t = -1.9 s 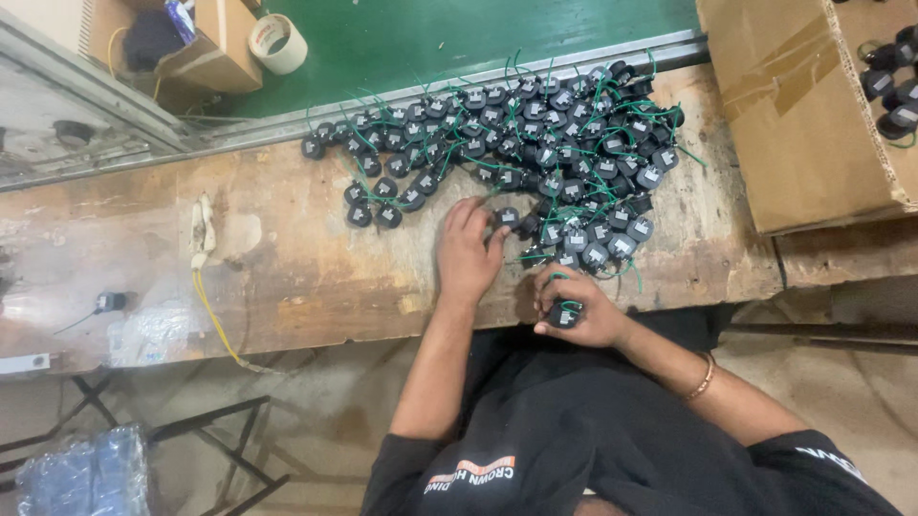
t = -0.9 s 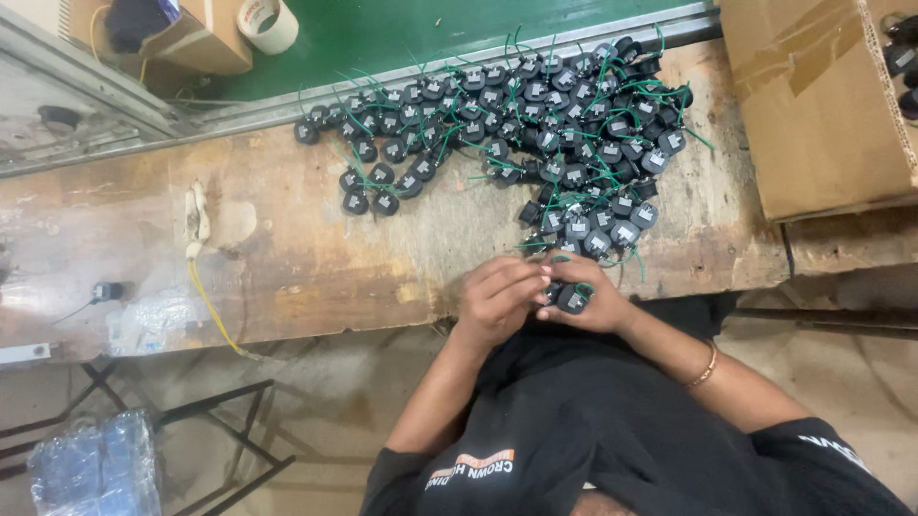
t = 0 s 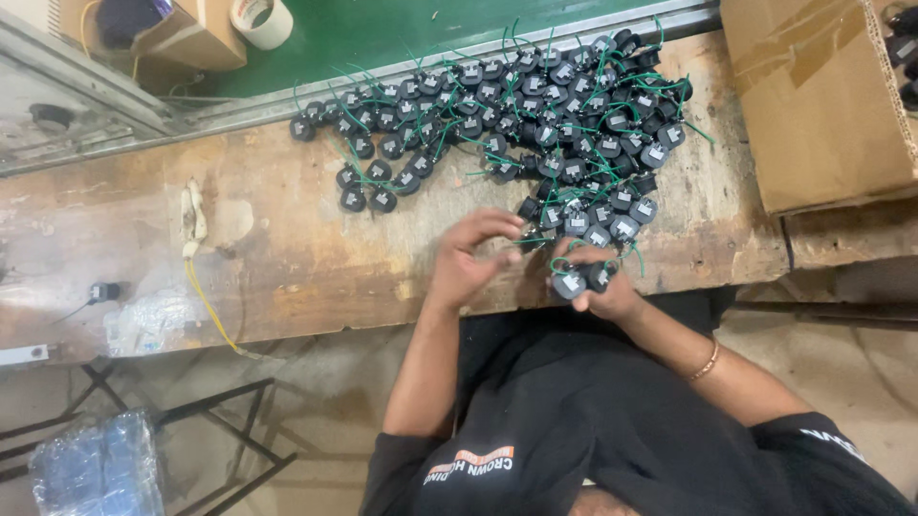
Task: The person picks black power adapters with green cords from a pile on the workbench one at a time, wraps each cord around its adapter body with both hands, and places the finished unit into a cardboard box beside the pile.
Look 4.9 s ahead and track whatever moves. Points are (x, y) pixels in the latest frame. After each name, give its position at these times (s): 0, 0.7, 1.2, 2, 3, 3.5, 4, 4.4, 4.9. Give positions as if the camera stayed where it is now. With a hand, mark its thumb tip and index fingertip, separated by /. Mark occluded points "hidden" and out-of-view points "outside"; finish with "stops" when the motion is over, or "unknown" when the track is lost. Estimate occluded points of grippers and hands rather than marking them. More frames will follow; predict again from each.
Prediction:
black adapter with green cord: (595, 277) (600, 257) (592, 272) (607, 270) hidden hidden hidden hidden hidden
black adapter with green cord: (569, 284) (575, 248) (569, 258) (590, 253) hidden hidden hidden hidden hidden
black adapter with green cord: (529, 208) (517, 234) (550, 267) (566, 283) hidden hidden hidden hidden hidden
black adapter with green cord: hidden hidden hidden (531, 241) (528, 244) (484, 226) (526, 262) (523, 292) (527, 286)
left hand: (515, 260)/(512, 239) (489, 230)/(487, 220) (539, 282)/(535, 270) (505, 246)/(491, 233) (525, 263)/(520, 241) (491, 236)/(477, 213) (533, 278)/(524, 247) (520, 269)/(521, 254) (524, 278)/(523, 266)
right hand: (574, 310)/(553, 275) (590, 268)/(567, 230) (552, 281)/(553, 248) (585, 294)/(569, 248) (914, 98)/outside (560, 321)/(556, 311) (526, 291)/(520, 252) (514, 310)/(512, 281) (518, 304)/(523, 280)

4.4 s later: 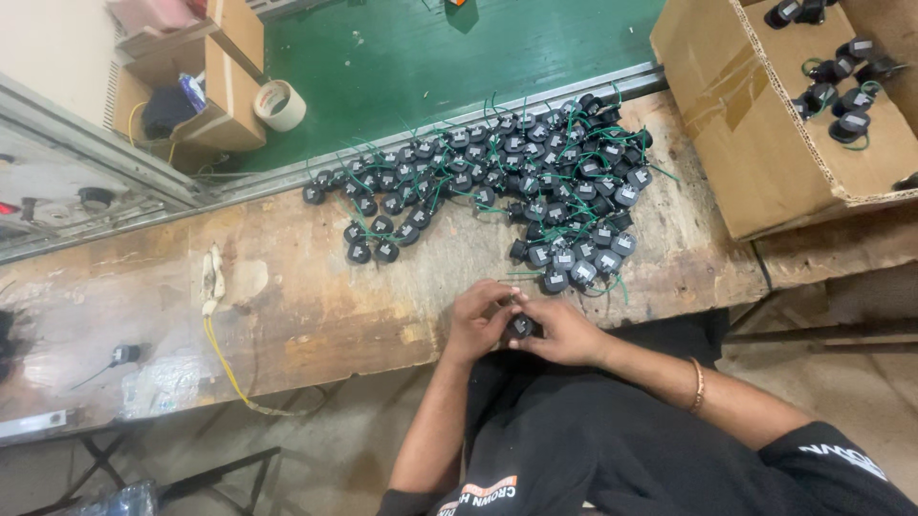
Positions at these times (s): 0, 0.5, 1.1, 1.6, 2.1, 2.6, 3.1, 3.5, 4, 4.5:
black adapter with green cord: (521, 327) (524, 321) (522, 330) (539, 332) (541, 325) (545, 310) (551, 324) (549, 318) (550, 315) (549, 307)
black adapter with green cord: (519, 251) (519, 251) (519, 251) (519, 256) (510, 268) (466, 265) (545, 314) (544, 312) (551, 313) (549, 300)
black adapter with green cord: (539, 255) (539, 255) (539, 255) (539, 255) (539, 255) (539, 255) (539, 255) (539, 255) (539, 255) (513, 301)
left hand: (516, 305)/(515, 290) (520, 313)/(518, 302) (524, 321)/(509, 312) (521, 289)/(525, 267) (513, 280)/(511, 248) (464, 261)/(463, 253) (531, 306)/(543, 298) (537, 323)/(528, 314) (439, 271)/(414, 261) (494, 299)/(492, 292)
right hand: (514, 346)/(510, 318) (518, 340)/(521, 317) (519, 334)/(521, 318) (533, 340)/(518, 318) (530, 336)/(516, 313) (531, 325)/(522, 288) (533, 337)/(525, 299) (531, 337)/(529, 313) (538, 334)/(526, 298) (537, 335)/(530, 284)

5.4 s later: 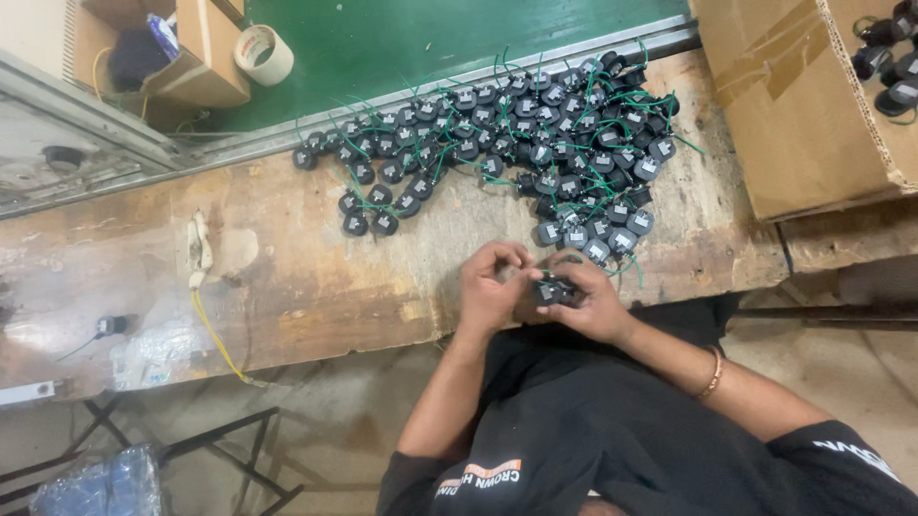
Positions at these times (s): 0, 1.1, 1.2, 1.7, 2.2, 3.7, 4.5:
black adapter with green cord: (565, 294) (564, 287) (563, 286) (564, 281) (577, 278) (611, 300) hidden
black adapter with green cord: (549, 291) (584, 298) (583, 299) (586, 295) (580, 280) (615, 302) hidden
black adapter with green cord: (492, 168) (476, 205) (475, 205) (457, 212) (549, 274) (576, 305) hidden
black adapter with green cord: hidden (523, 195) (523, 195) (523, 195) (523, 195) (523, 195) (500, 184)
left hand: (535, 271)/(517, 264) (440, 196)/(439, 181) (437, 195)/(436, 176) (443, 201)/(436, 185) (545, 256)/(545, 249) (505, 214)/(501, 209) (491, 182)/(493, 173)
right hand: (542, 311)/(546, 279) (549, 314)/(548, 288) (548, 314)/(546, 285) (553, 312)/(543, 265) (546, 291)/(545, 261) (580, 330)/(566, 294) (835, 153)/(855, 144)

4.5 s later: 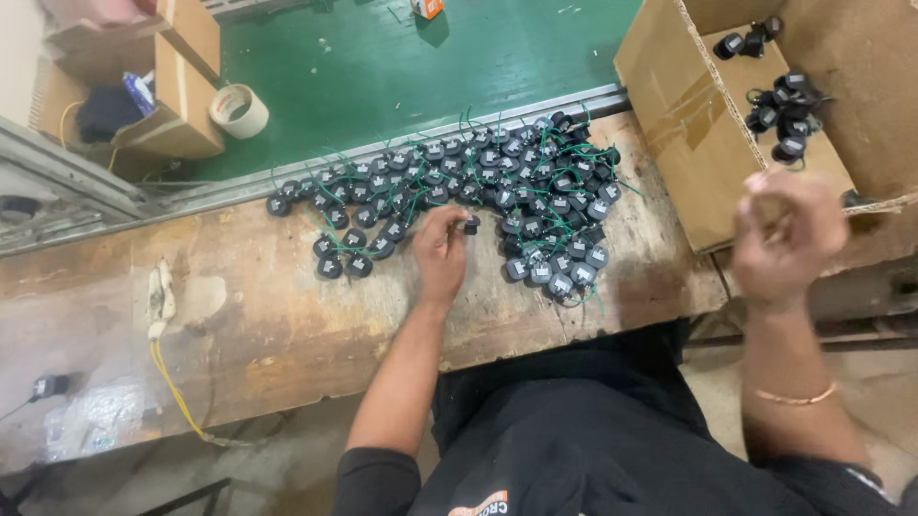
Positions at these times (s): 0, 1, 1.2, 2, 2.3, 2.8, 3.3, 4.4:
black adapter with green cord: (469, 225) (542, 300) (533, 306) (670, 278) (602, 283) (570, 272) (575, 297) (556, 308)
black adapter with green cord: hidden hidden hidden hidden hidden hidden (534, 271) (549, 304)
left hand: (461, 224)/(462, 216) (532, 304)/(535, 290) (536, 299)/(527, 281) (578, 324)/(586, 266) (556, 296)/(565, 249) (523, 274)/(524, 256) (527, 287)/(535, 271) (533, 299)/(549, 285)
right hand: (746, 192)/(759, 184) (527, 308)/(525, 290) (524, 314)/(522, 290) (641, 275)/(652, 265) (584, 284)/(592, 271) (555, 278)/(554, 258) (553, 305)/(557, 285) (532, 320)/(535, 299)

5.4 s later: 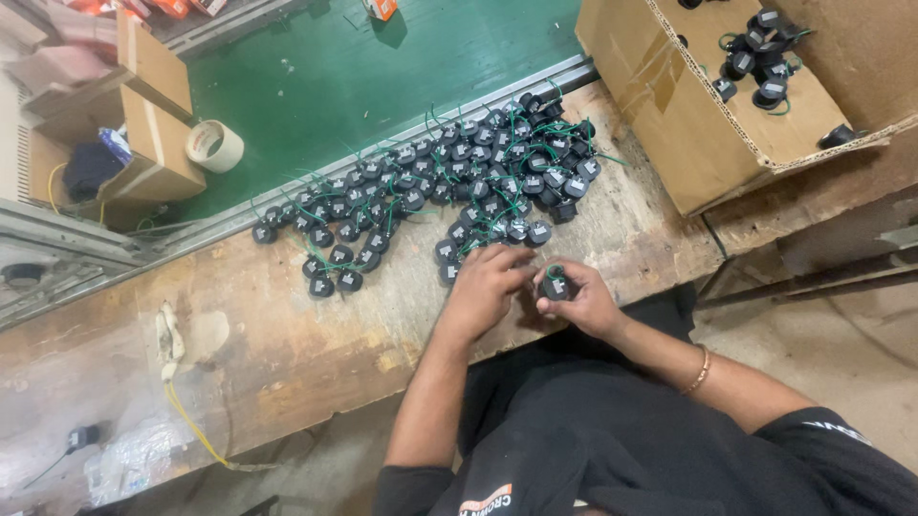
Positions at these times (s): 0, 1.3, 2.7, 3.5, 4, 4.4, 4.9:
black adapter with green cord: (556, 287) (547, 287) (541, 307) (537, 280) hidden hidden hidden
black adapter with green cord: hidden (531, 278) (546, 314) (555, 292) (550, 294) (541, 304) (567, 270)
black adapter with green cord: (450, 272) (450, 272) (448, 253) (485, 284) (523, 291) (513, 301) (546, 268)
black adapter with green cord: (446, 251) (446, 251) (446, 251) (446, 251) (446, 251) (446, 251) (470, 267)
left hand: (513, 283)/(532, 269) (531, 285)/(518, 271) (456, 244)/(439, 238) (481, 265)/(477, 261) (513, 291)/(514, 280) (509, 287)/(492, 277) (465, 259)/(460, 232)
right hand: (540, 305)/(540, 287) (530, 306)/(526, 275) (516, 332)/(525, 314) (520, 307)/(516, 268) (520, 312)/(521, 281) (517, 320)/(515, 288) (560, 279)/(539, 259)

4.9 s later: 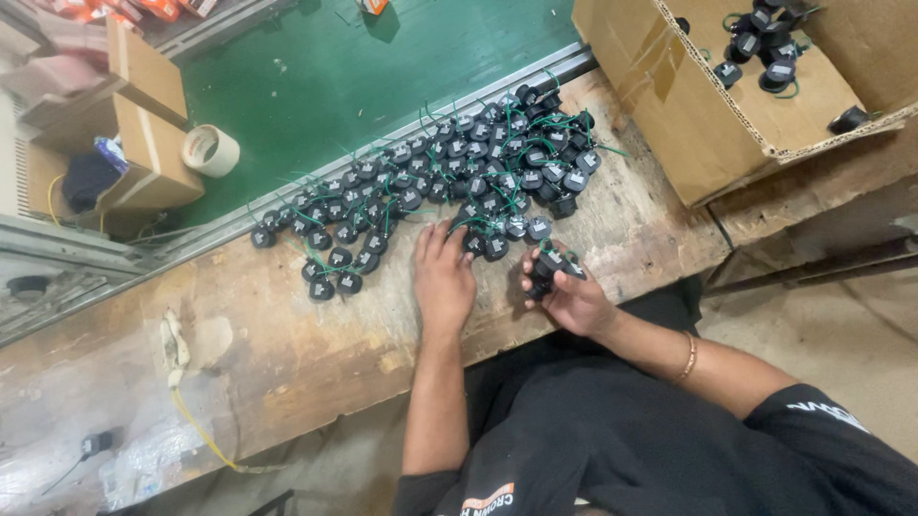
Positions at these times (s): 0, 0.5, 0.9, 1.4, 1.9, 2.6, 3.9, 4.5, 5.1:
black adapter with green cord: (461, 266) (488, 287) (515, 286) (523, 274) (526, 273) (534, 265) (522, 263) hidden hidden
black adapter with green cord: hidden (457, 230) (457, 230) (457, 230) (457, 230) (449, 245) (519, 290) (705, 162) hidden
black adapter with green cord: hidden (473, 243) (473, 243) (473, 243) (473, 243) (473, 243) (473, 243) (473, 243) (481, 265)
left hand: (464, 258)/(458, 231) (480, 270)/(476, 257) (503, 269)/(504, 261) (513, 280)/(510, 267) (465, 252)/(457, 248) (448, 255)/(430, 231) (517, 280)/(497, 277) (487, 257)/(459, 226) (499, 264)/(479, 239)
right hand: (560, 277)/(540, 256) (542, 283)/(524, 249) (534, 291)/(519, 250) (537, 289)/(534, 250) (539, 290)/(534, 249) (554, 273)/(536, 243) (535, 299)/(538, 254) (714, 186)/(769, 147) (763, 124)/(786, 83)

